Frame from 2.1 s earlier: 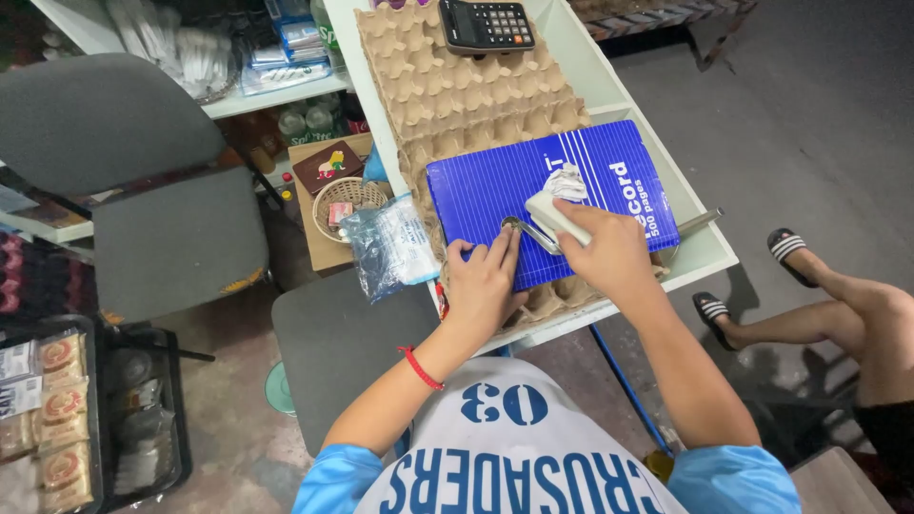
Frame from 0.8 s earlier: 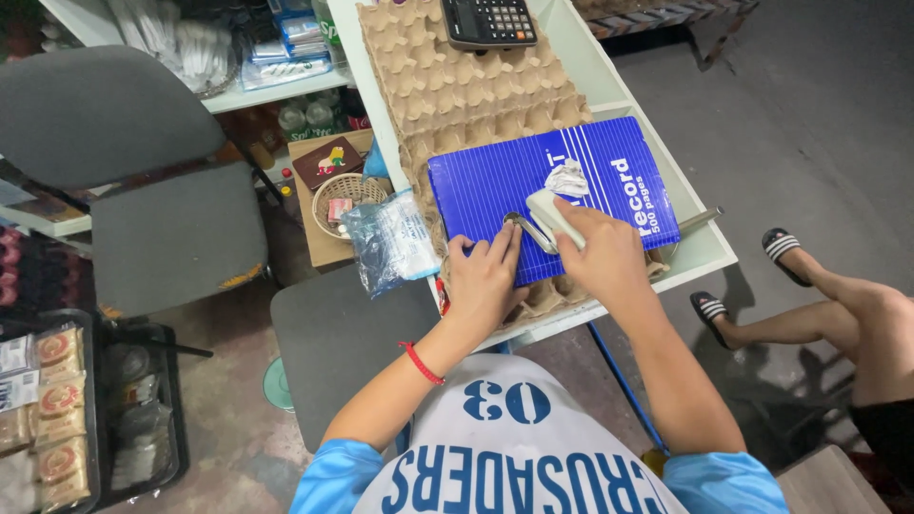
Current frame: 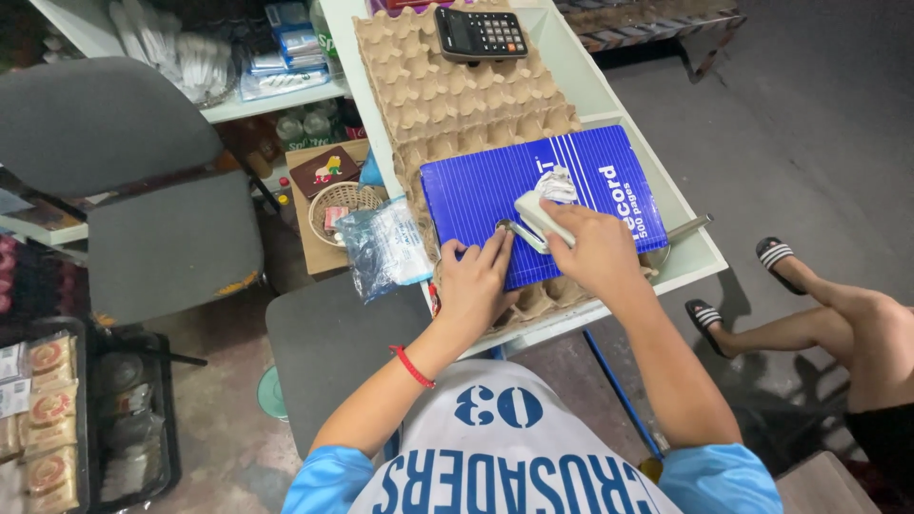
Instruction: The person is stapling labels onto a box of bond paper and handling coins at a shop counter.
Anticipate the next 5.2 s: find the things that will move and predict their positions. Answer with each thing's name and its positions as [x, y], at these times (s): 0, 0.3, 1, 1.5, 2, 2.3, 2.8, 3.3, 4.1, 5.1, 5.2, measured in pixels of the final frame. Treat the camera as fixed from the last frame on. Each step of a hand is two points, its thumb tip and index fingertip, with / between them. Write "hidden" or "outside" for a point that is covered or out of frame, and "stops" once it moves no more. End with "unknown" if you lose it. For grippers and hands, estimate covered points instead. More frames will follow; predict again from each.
right hand: [551, 236]/[543, 210] [551, 235]/[542, 209] [552, 222]/[534, 196] [551, 220]/[534, 194] [557, 228]/[541, 201] [561, 226]/[543, 199] [554, 225]/[535, 200] [565, 225]/[549, 198] [552, 226]/[535, 201] [551, 225]/[539, 195] [554, 225]/[543, 196]

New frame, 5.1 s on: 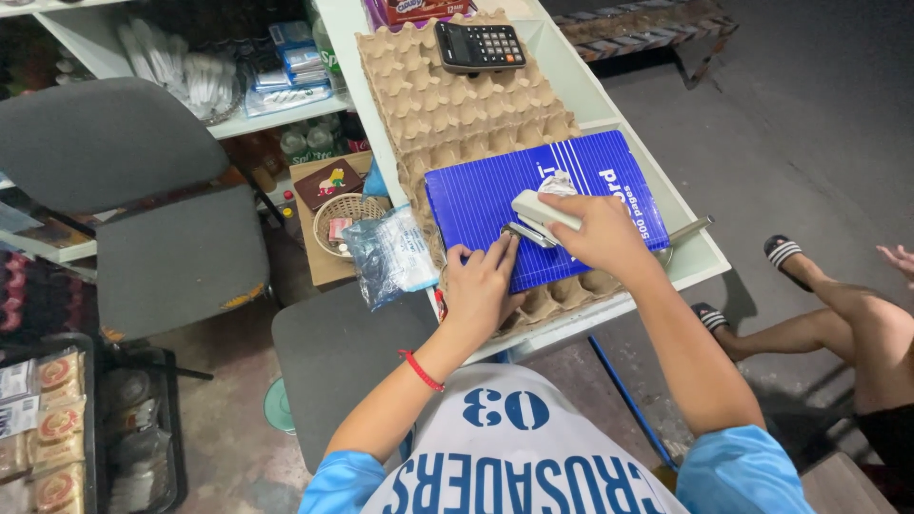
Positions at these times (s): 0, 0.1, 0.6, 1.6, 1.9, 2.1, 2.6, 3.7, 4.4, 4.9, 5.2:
white stapler: [546, 217] [550, 218] [546, 219] [547, 223] [550, 225] [554, 228] [548, 229] [551, 227] [586, 161] [593, 169] [593, 169]
crumpled white tissue: [557, 186] [557, 186] [557, 186] [557, 186] [557, 186] [557, 186] [557, 186] [557, 186] [557, 186] [513, 227] [519, 242]
right hand: [553, 227]/[541, 198] [557, 227]/[544, 199] [552, 229]/[541, 201] [553, 236]/[542, 207] [555, 237]/[545, 210] [561, 239]/[549, 212] [556, 240]/[542, 215] [559, 240]/[545, 218] [580, 175]/[584, 133] [518, 229]/[511, 219] [526, 244]/[520, 237]

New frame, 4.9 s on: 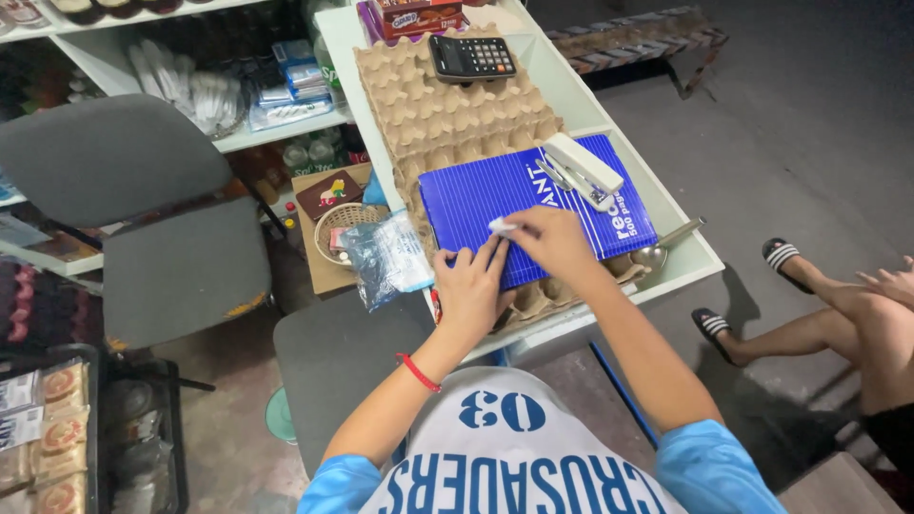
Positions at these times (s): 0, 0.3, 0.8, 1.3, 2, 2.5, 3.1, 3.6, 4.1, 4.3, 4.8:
crumpled white tissue: [503, 227] [510, 242] [508, 227] [513, 224] [528, 225] [531, 264] [564, 255] [572, 238] [517, 221] [505, 225] [495, 233]
left hand: [509, 293]/[505, 244] [511, 283]/[504, 247] [508, 278]/[505, 256] [504, 273]/[505, 251] [512, 288]/[506, 247] [515, 290]/[507, 244] [504, 248]/[516, 232] [474, 238]/[472, 227] [510, 308]/[498, 237] [500, 302]/[499, 238] [505, 293]/[502, 251]
right hand: [509, 230]/[502, 220] [517, 245]/[512, 238] [517, 229]/[514, 224] [518, 223]/[518, 218] [536, 227]/[534, 222] [538, 267]/[534, 262] [568, 257]/[560, 250] [573, 240]/[570, 233] [516, 221]/[519, 211] [509, 232]/[505, 225] [502, 235]/[499, 230]

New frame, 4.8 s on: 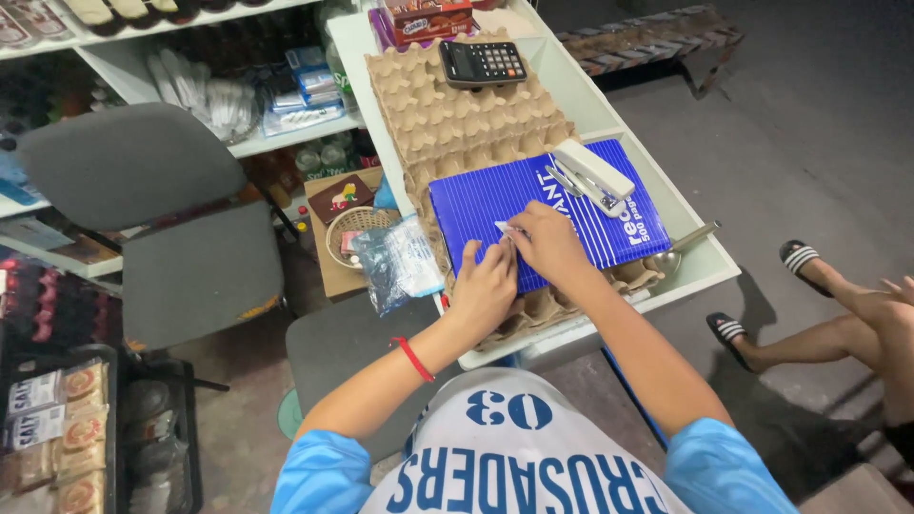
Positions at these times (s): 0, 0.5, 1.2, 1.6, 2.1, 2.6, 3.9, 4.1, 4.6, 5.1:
coin: [509, 229] [508, 231] [507, 233] [505, 229] [495, 221] [495, 260] [487, 201] [487, 201] [500, 220] [505, 257]
crumpled white tissue: [506, 230] [511, 213] [546, 190] [543, 194] [547, 193] hidden [562, 183] [558, 186] [561, 186] [559, 194]
left hand: [515, 291]/[512, 248] [513, 292]/[510, 241] [509, 264]/[495, 225] [508, 241]/[502, 219] [471, 180]/[492, 206] [448, 193]/[561, 190] [435, 153]/[446, 190] [483, 184]/[476, 210] [494, 228]/[497, 216] [507, 281]/[500, 243]
right hand: [512, 231]/[509, 227] [512, 215]/[514, 210] [547, 189]/[549, 183] [543, 194]/[547, 188] [547, 192]/[551, 187] [551, 200]/[558, 207] [563, 188]/[569, 178] [562, 191]/[567, 181] [564, 193]/[568, 183] [560, 198]/[566, 190]

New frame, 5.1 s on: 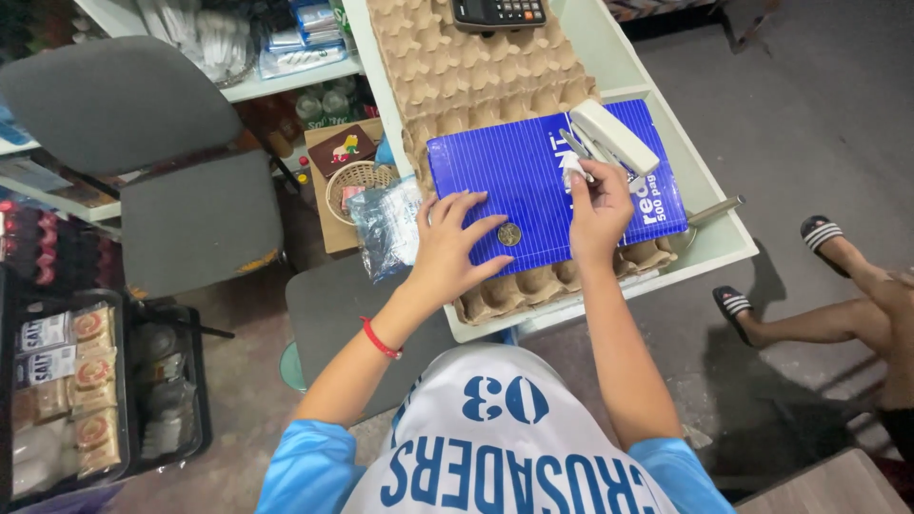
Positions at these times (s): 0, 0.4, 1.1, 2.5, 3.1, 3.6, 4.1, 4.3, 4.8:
coin: [508, 234] [508, 234] [507, 236] [512, 231] hidden hidden hidden hidden [474, 212]
crumpled white tissue: [573, 167] [582, 170] [517, 237] [518, 220] [513, 230] [506, 219] [503, 223] [493, 217] [525, 177]
left hand: [510, 260]/[504, 219] [516, 249]/[510, 225] [514, 249]/[511, 228] [516, 265]/[516, 245] [517, 260]/[516, 245] [516, 260]/[516, 244] [527, 279]/[514, 239] [515, 267]/[504, 237] [516, 289]/[513, 243]
right hand: [574, 172]/[580, 163] [572, 176]/[589, 165] [522, 242]/[517, 234] [523, 223]/[522, 216] [514, 227]/[513, 219] [508, 221]/[513, 211] [510, 226]/[511, 217] [502, 221]/[506, 212] [533, 173]/[532, 165]

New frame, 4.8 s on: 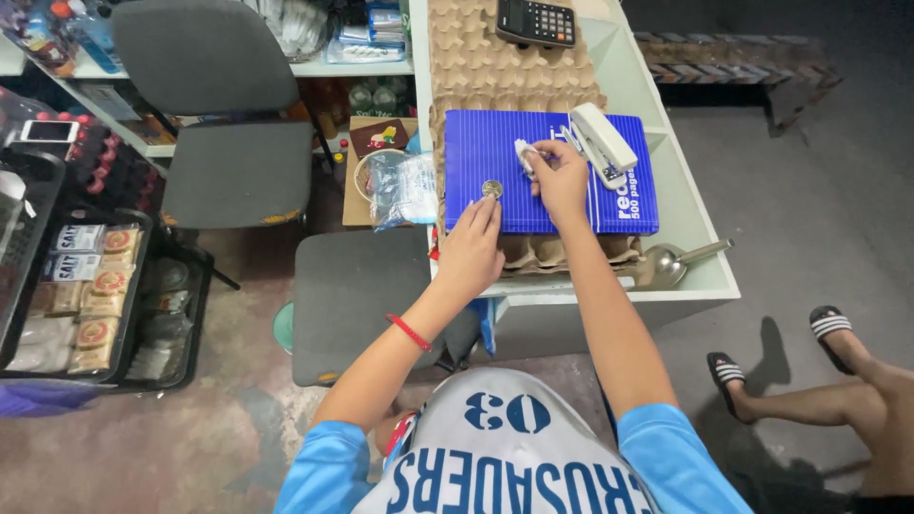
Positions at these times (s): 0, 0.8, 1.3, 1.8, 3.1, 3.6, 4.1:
crumpled white tissue: [524, 156] [523, 134] stops
small bottle with blue flip cap: hidden outside outside outside [563, 189] [532, 162] [505, 132]
left hand: [495, 250]/[500, 205] [507, 242]/[503, 178] unknown
right hand: [530, 152]/[531, 146] [603, 353]/[602, 340] outside outside [604, 137]/[602, 134] [520, 119]/[549, 107] [474, 84]/[505, 74]

